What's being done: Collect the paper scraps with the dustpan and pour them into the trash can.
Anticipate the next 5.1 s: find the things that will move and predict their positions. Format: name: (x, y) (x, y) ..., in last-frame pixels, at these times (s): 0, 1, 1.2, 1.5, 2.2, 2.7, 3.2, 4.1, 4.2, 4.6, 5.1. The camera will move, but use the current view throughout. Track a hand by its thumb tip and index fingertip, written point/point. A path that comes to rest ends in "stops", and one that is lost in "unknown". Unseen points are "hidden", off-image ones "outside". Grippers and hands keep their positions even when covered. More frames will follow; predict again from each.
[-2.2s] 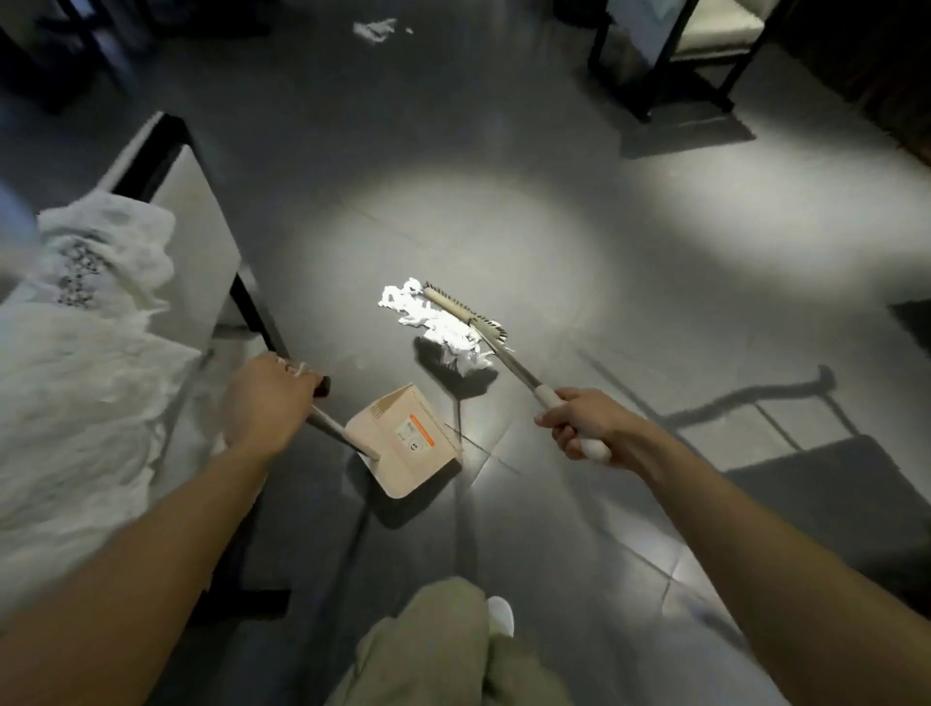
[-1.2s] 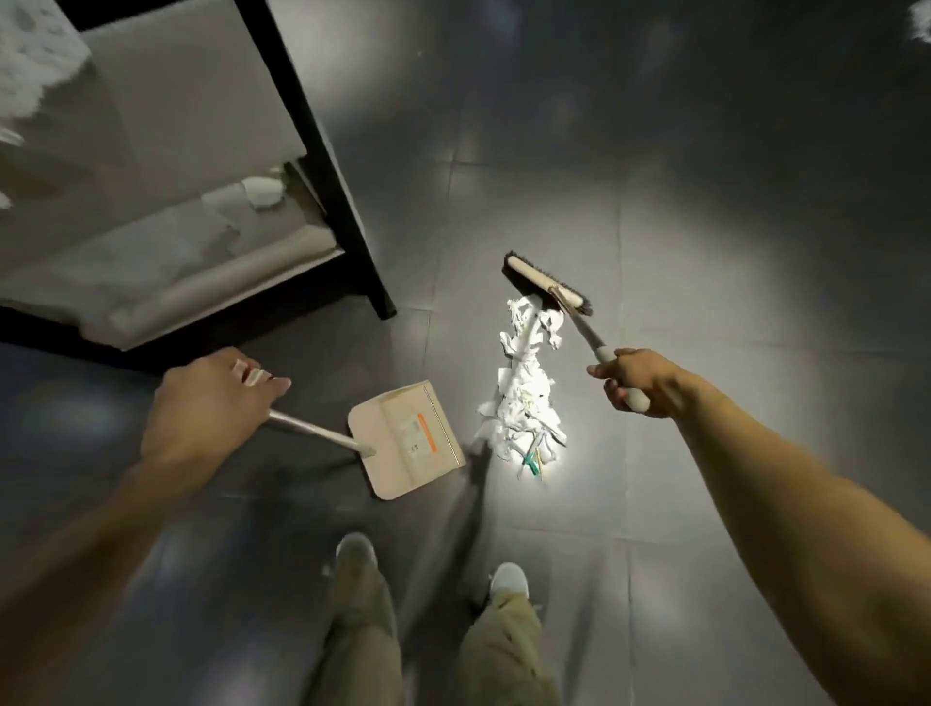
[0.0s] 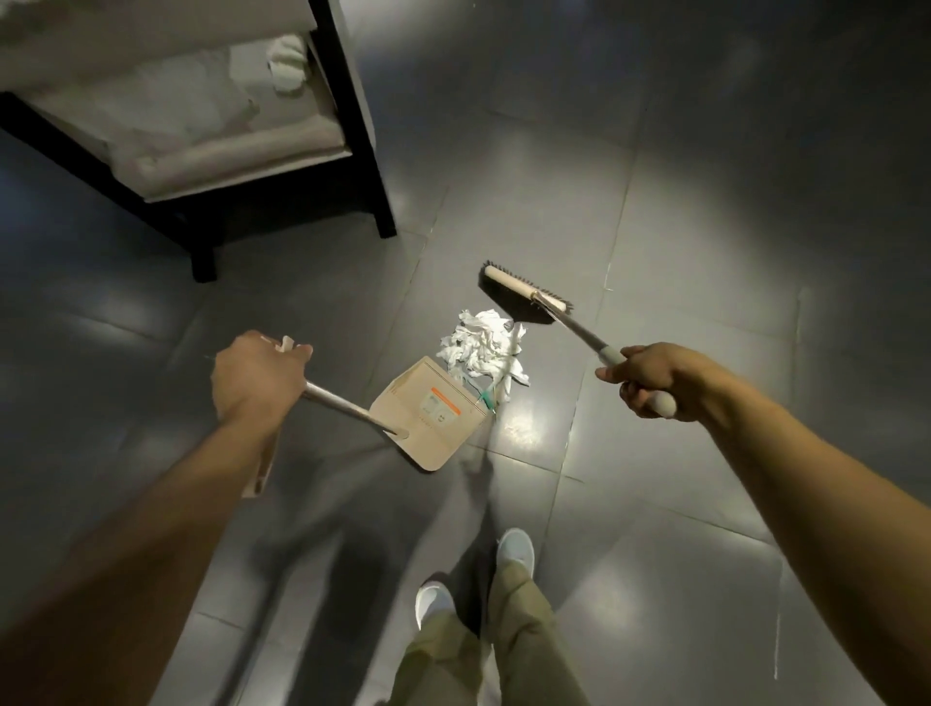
long-handled beige dustpan: (428, 415) (428, 447) (416, 477) (410, 466) (349, 458) (287, 465) outside outside outside outside outside
broom with metal shaft and white grip: (543, 301) (508, 369) (519, 380) (490, 391) (333, 436) (225, 422) outside outside outside outside outside
pile of white paper scraps: (484, 351) (455, 398) (446, 425) (439, 411) (412, 415) (377, 392) (183, 386) outside outside outside outside
left hand: (306, 344)/(288, 365) (323, 349)/(299, 357) (311, 373)/(286, 381) (271, 382)/(248, 399) (209, 369)/(189, 386) (103, 431)/(91, 452) outside outside outside outside outside
right hand: (601, 377)/(606, 373) (670, 445)/(658, 444) (642, 465)/(636, 457) (530, 483)/(538, 477) (476, 489)/(469, 478) (428, 455)/(422, 440) (104, 461)/(114, 422) outside outside outside outside

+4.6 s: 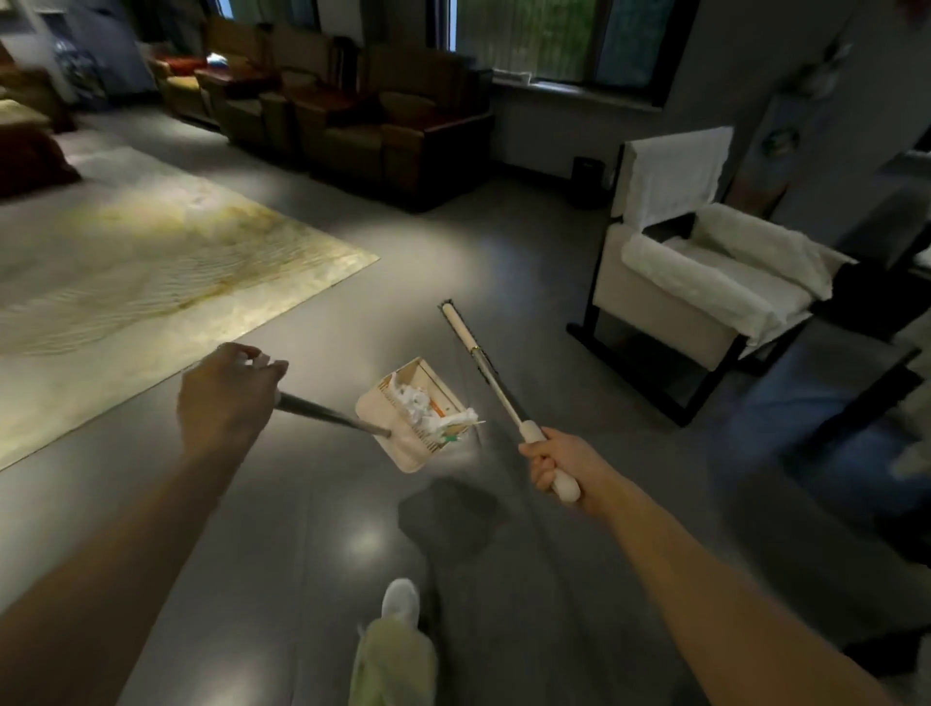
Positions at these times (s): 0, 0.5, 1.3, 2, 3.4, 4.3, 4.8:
long-handled beige dustpan: (406, 421) (425, 197) (479, 93) (510, 61) (552, 67) (555, 72) (557, 80)
broom with metal shaft and white grip: (477, 354) (475, 188) (517, 102) (535, 77) (556, 81) (556, 73) (556, 81)
pile of white paper scraps: (431, 413) (437, 149) (485, 65) (511, 45) (550, 65) (552, 72) (552, 78)
left hand: (283, 358)/(263, 356) (371, 146)/(361, 149) (451, 67)/(445, 68) (492, 40)/(489, 41) (539, 71)/(539, 71) (540, 78)/(542, 78) (533, 94)/(537, 93)
right hand: (522, 456)/(517, 438) (485, 229)/(486, 224) (510, 120)/(510, 117) (526, 88)/(529, 85) (535, 90)/(540, 95) (537, 85)/(543, 87) (533, 92)/(541, 99)

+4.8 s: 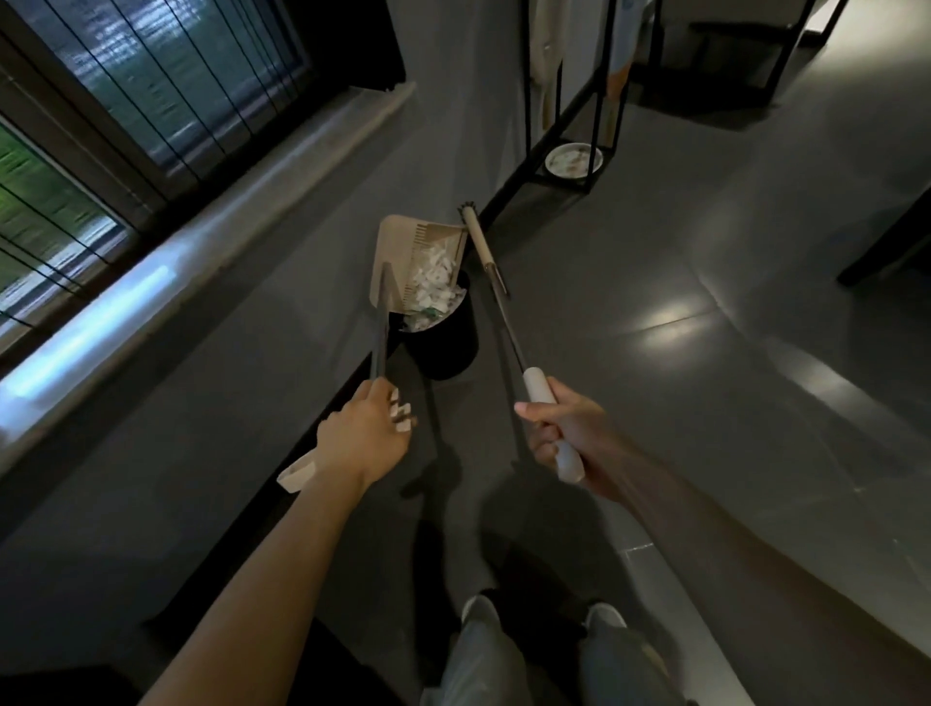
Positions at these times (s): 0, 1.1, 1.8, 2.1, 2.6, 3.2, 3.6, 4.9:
long-handled beige dustpan: (406, 265) (403, 255) (382, 240) (400, 252) (401, 245) (393, 257) (396, 249) (411, 258)
broom with metal shaft and white grip: (489, 266) (486, 247) (477, 266) (492, 272) (494, 265) (498, 267) (508, 259) (545, 306)
pile of white paper scraps: (432, 281) (431, 281) (419, 286) (426, 295) (426, 293) (425, 292) (435, 307) (435, 307)
left hand: (412, 413)/(392, 392) (385, 411)/(385, 406) (376, 422)/(371, 421) (414, 413)/(394, 432) (418, 407)/(395, 417) (411, 443)/(386, 448) (409, 439)/(381, 444) (406, 419)/(380, 423)
right hand: (514, 411)/(529, 375) (525, 411)/(540, 369) (536, 424)/(542, 383) (546, 426)/(550, 383) (549, 415)/(554, 374) (557, 412)/(553, 378) (578, 395)/(568, 370) (606, 423)/(604, 402)

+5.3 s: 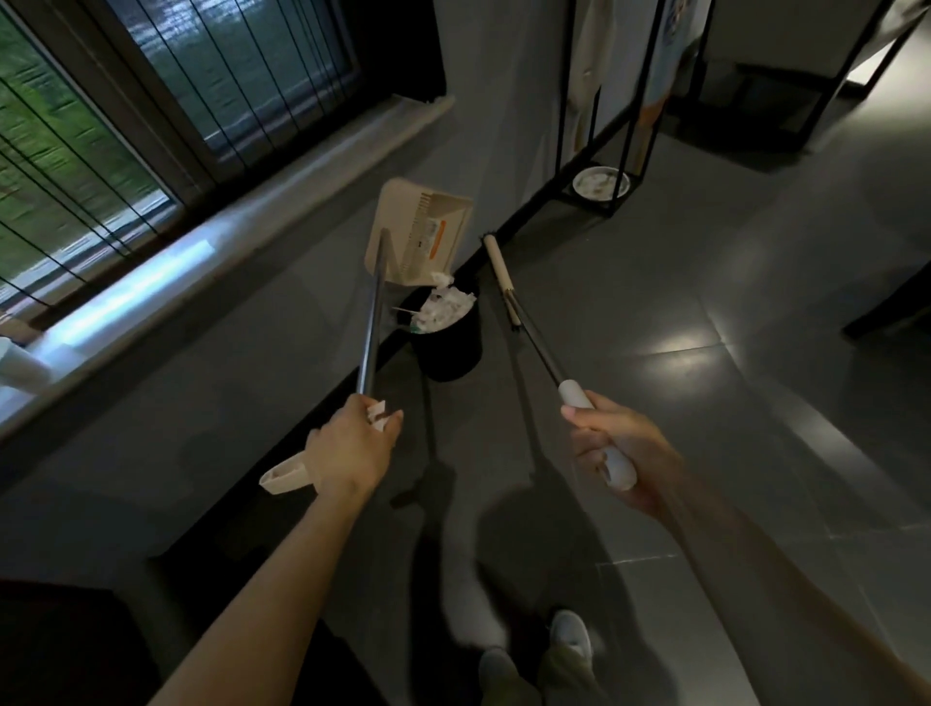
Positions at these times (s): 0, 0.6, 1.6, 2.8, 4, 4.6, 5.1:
long-handled beige dustpan: (415, 234) (429, 251) (857, 347) hidden hidden hidden hidden
broom with metal shaft and white grip: (509, 293) (532, 326) outside hidden hidden hidden hidden
left hand: (395, 406)/(373, 410) (406, 414)/(384, 415) (755, 372)/(715, 393) unknown
right hand: (559, 409)/(558, 394) (569, 425)/(573, 411) outside unknown

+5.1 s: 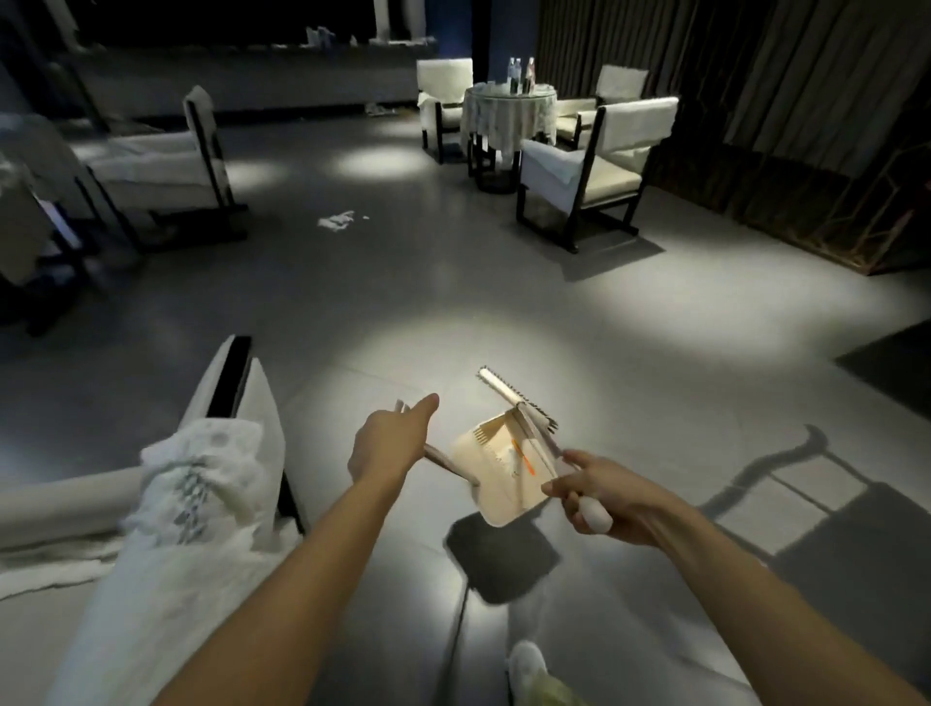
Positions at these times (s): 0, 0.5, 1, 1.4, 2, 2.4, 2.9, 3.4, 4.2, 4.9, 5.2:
long-handled beige dustpan: (499, 467) (405, 255) (363, 177) (354, 152) (337, 139) (336, 144) (328, 140) (321, 139) stops
broom with metal shaft and white grip: (522, 408) (406, 220) (373, 161) (364, 138) (348, 125) (344, 133) (336, 142) (332, 126) (327, 133) (318, 137) (318, 136)
left hand: (427, 394)/(416, 435) (353, 227)/(350, 258) (329, 156)/(324, 176) (318, 135)/(316, 152) (314, 122)/(312, 137) (313, 133)/(313, 144) (311, 133)/(312, 141) (297, 129)/(295, 140) (290, 132)/(285, 134) stops
right hand: (545, 488)/(545, 456) (435, 242)/(435, 238) (398, 177)/(401, 180) (379, 145)/(381, 150) (355, 130)/(356, 128) (353, 141)/(353, 140) (359, 146)/(359, 149) (351, 135)/(352, 138) (344, 139)/(346, 140) stops

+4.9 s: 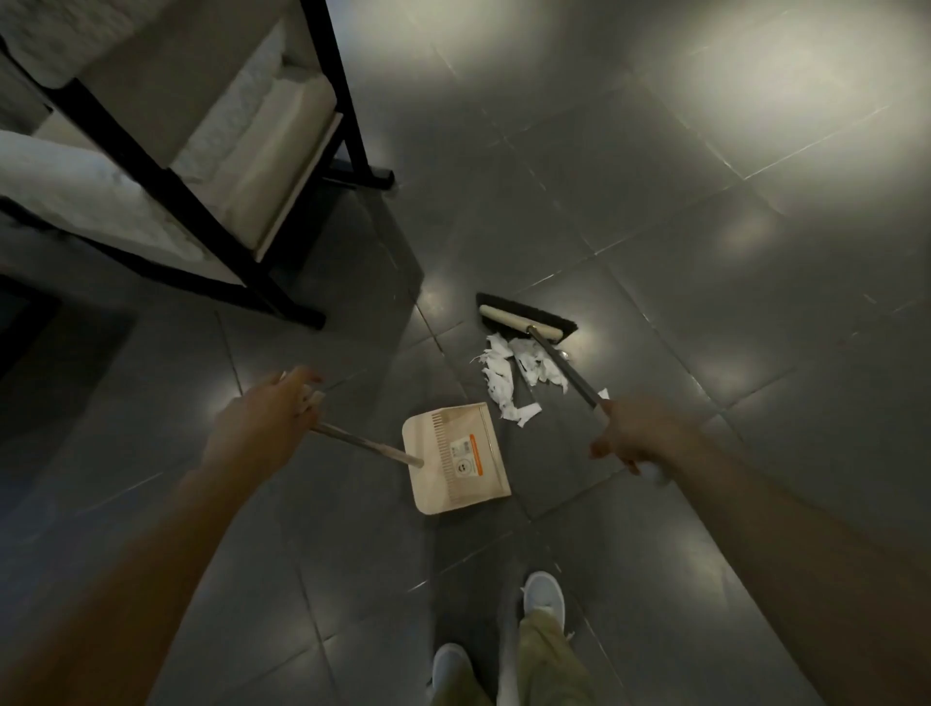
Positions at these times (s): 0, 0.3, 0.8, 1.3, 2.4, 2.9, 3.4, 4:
long-handled beige dustpan: (454, 459) (445, 485) (421, 501) (380, 422) (330, 403) (330, 426) (327, 428) (252, 418)
broom with metal shaft and white grip: (532, 330) (510, 391) (609, 369) (585, 364) (336, 345) (432, 387) (286, 390) (173, 373)
smaller pile of white paper scraps: (519, 371) (511, 394) (512, 395) (509, 393) (433, 398) (428, 409) (423, 418) (381, 336)
left hand: (322, 395)/(319, 370) (319, 405)/(316, 382) (274, 408)/(275, 385) (237, 347)/(223, 315) (254, 292)/(242, 271) (246, 316)/(232, 297) (236, 321)/(223, 305) (59, 383)/(45, 386)
right hand: (584, 444)/(600, 420) (593, 530)/(604, 493) (652, 514)/(660, 500) (573, 462)/(601, 478) (383, 454)/(417, 452) (405, 490)/(426, 516) (355, 478)/(373, 491) (375, 483)/(407, 470)

